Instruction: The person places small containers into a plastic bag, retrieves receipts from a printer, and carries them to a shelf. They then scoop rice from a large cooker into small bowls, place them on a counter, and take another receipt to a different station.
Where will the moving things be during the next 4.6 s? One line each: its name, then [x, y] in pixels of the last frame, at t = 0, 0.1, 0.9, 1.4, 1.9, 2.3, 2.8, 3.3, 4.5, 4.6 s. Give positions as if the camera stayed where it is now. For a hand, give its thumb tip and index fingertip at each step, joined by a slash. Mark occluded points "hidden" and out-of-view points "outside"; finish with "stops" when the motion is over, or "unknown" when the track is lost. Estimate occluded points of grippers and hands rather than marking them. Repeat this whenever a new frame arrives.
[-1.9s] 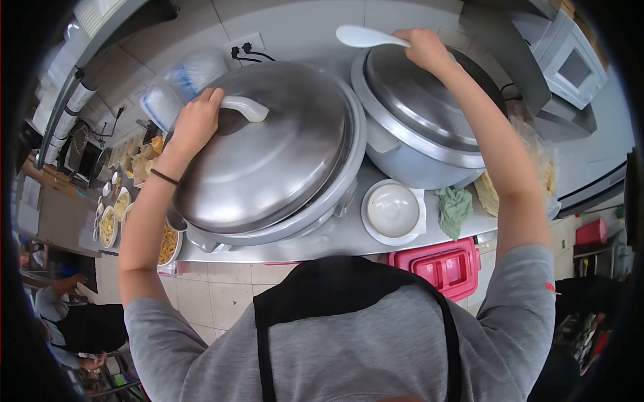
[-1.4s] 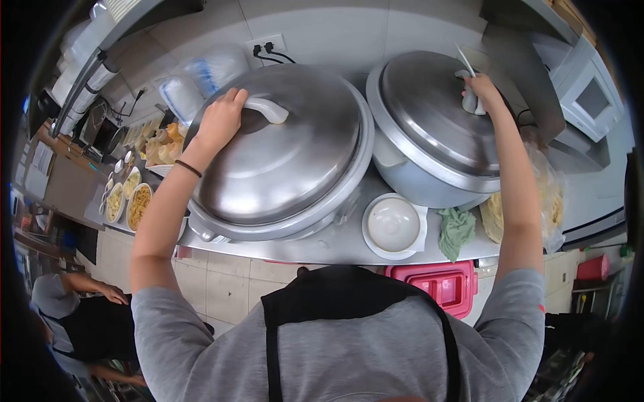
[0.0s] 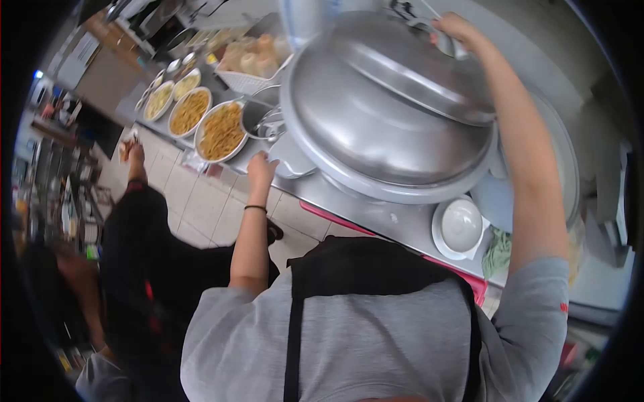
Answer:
white plastic rice paddle: [435, 14] [433, 12] [461, 13] [544, 65] [569, 169] [550, 183] [549, 190] [569, 180] [582, 166] [588, 164]
small white bowl: [287, 164] [287, 164] [284, 161] [290, 163] [238, 104] [540, 103] [549, 130] [540, 141] [545, 149] [544, 145]
left hand: [276, 159]/[266, 154] [272, 157]/[265, 154] [269, 154]/[265, 150] [265, 154]/[262, 143] [242, 135]/[235, 104] [543, 90]/[551, 92] [564, 119]/[556, 115] [545, 121]/[550, 131] [552, 130]/[558, 140] [546, 126]/[555, 136]
right hand: [432, 21]/[432, 26] [431, 19]/[431, 25] [460, 20]/[458, 22] [544, 74]/[542, 71] [555, 170]/[553, 167] [546, 185]/[542, 182] [553, 192]/[549, 189] [569, 182]/[568, 181] [576, 160]/[577, 159] [578, 160]/[578, 156]

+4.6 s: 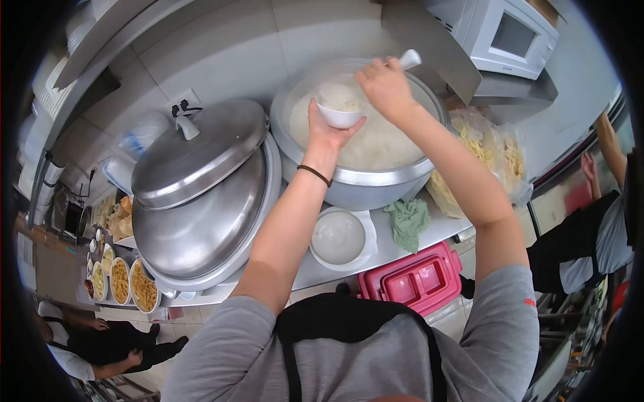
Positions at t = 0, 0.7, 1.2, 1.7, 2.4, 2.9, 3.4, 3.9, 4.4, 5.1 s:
white plastic rice paddle: [384, 73] [368, 149] [375, 141] [384, 149] [353, 86] [364, 88] [357, 86] [360, 83] [378, 75] [398, 68]
small white bowl: [341, 107] [316, 98] [318, 103] [314, 101] [336, 104] [339, 97] [341, 102] [335, 102] [325, 101] [78, 287]
left hand: [315, 95]/[339, 90] [287, 85]/[311, 81] [290, 93]/[313, 85] [288, 90]/[311, 83] [309, 89]/[334, 84] [309, 89]/[337, 79] [311, 85]/[336, 81] [302, 92]/[331, 84] [286, 98]/[312, 87] [72, 297]/[72, 277]
right hand: [369, 84]/[366, 80] [376, 147]/[373, 148] [381, 141]/[381, 140] [390, 142]/[387, 143] [374, 91]/[353, 80] [385, 97]/[369, 82] [384, 99]/[351, 83] [387, 94]/[363, 79] [362, 101]/[353, 83] [401, 79]/[400, 76]

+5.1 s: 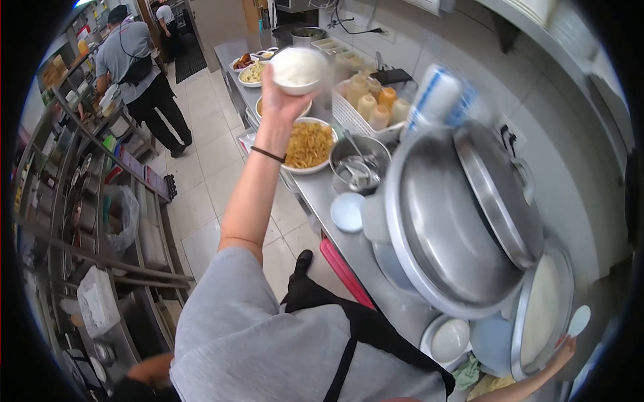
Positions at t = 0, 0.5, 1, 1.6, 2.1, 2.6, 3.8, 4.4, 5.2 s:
white plastic rice paddle: [576, 328] [547, 345] [534, 369] [545, 346] [552, 341] [549, 355] [534, 325] [565, 331] [543, 333]
small white bowl: [299, 70] [285, 57] [301, 65] [315, 62] stops
small white bowl: [349, 212] [349, 212] [349, 212] [349, 212] [349, 212] [349, 212] [568, 251] [551, 314] [560, 287]
left hand: [272, 59]/[298, 53] [274, 52]/[282, 54] [294, 57]/[294, 60] [286, 46]/[287, 43] [296, 95]/[298, 97] [344, 196]/[345, 190] [569, 230]/[578, 233] [565, 298]/[561, 301] [569, 271]/[571, 279]
right hand: [570, 334]/[571, 330] [531, 351]/[533, 354] [502, 383]/[507, 385] [530, 348]/[529, 353] [549, 344]/[554, 347] [545, 359]/[549, 359] [530, 315]/[529, 311] [565, 329]/[563, 329] [532, 332]/[531, 332]

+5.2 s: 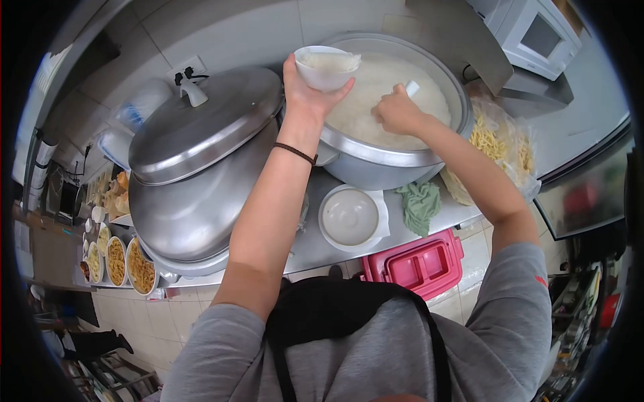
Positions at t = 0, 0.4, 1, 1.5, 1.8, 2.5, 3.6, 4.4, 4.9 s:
white plastic rice paddle: [401, 100] [388, 126] [401, 41] [385, 60] [418, 41] [420, 64] [425, 108] [388, 191] [399, 73]
small white bowl: [325, 68] [330, 63] [369, 83] [359, 73] [362, 74] [353, 67] [336, 233] [310, 246] [311, 247]
left hand: [294, 56]/[321, 49] [296, 52]/[324, 46] [345, 61]/[370, 63] [336, 54]/[362, 49] [339, 52]/[363, 49] [325, 60]/[352, 49] [294, 218]/[333, 211] [282, 255]/[291, 253] [190, 267]/[190, 267]
right hand: [387, 117]/[387, 119] [396, 129]/[393, 130] [392, 54]/[391, 53] [411, 75]/[385, 59] [430, 52]/[405, 32] [416, 80]/[412, 63] [430, 115]/[427, 97] [389, 201]/[390, 194] [403, 74]/[394, 59]

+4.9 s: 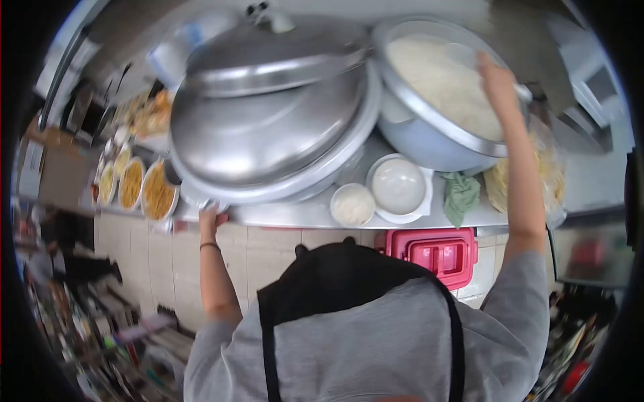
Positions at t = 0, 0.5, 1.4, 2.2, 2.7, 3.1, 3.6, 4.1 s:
white plastic rice paddle: [483, 66] [452, 59] [472, 81] [464, 75] [464, 113] [494, 105] [498, 51] [481, 55]
small white bowl: [212, 206] [140, 224] [421, 26] [425, 27] [431, 26] [442, 38] [461, 58] [452, 51]
left hand: [214, 201]/[213, 201] [151, 235]/[148, 223] outside/[413, 7] [399, 5]/[419, 10] [407, 6]/[427, 9] [420, 11]/[437, 19] [441, 35]/[460, 42] [435, 27]/[455, 31]
right hand: [486, 68]/[481, 53] [433, 61]/[431, 63] [473, 83]/[463, 80] [446, 86]/[442, 84] [464, 113]/[454, 105] [501, 104]/[489, 97] [502, 59]/[495, 45] [490, 73]/[480, 50]

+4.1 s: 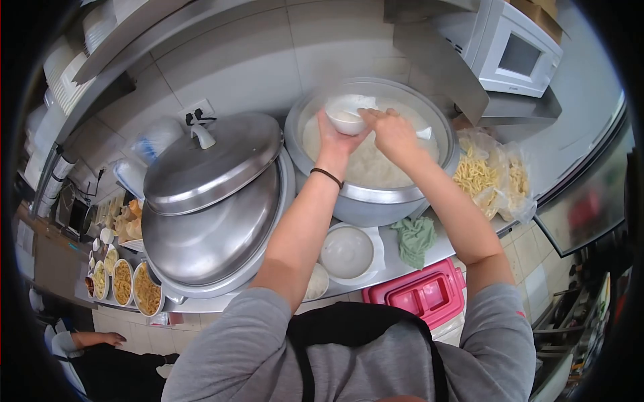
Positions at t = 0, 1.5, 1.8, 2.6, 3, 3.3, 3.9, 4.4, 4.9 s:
smaller steel cooker lid: [212, 162] [212, 162] [212, 162] [212, 162] [207, 166] [202, 144] [350, 134] [341, 145] [341, 145]
white plastic rice paddle: [372, 110] [376, 119] [349, 107] [203, 116] [192, 128] [200, 93] [368, 90] [373, 96] [119, 253]
small white bowl: [347, 117] [327, 115] [317, 118] [104, 197] [135, 318] [184, 308] [190, 296] stops
left hand: [326, 101]/[349, 94] [298, 112]/[324, 99] [288, 115]/[313, 100] [83, 214]/[93, 181] [124, 326]/[126, 306] [170, 314]/[178, 301] [171, 313]/[179, 312] [184, 346]/[189, 345] [210, 392]/[214, 393]
right hand: [386, 123]/[370, 105] [376, 128]/[374, 110] [353, 127]/[347, 105] [192, 137]/[208, 120] [198, 136]/[205, 121] [202, 102]/[211, 89] [374, 93]/[380, 84] [378, 99]/[383, 86] [119, 247]/[116, 242]

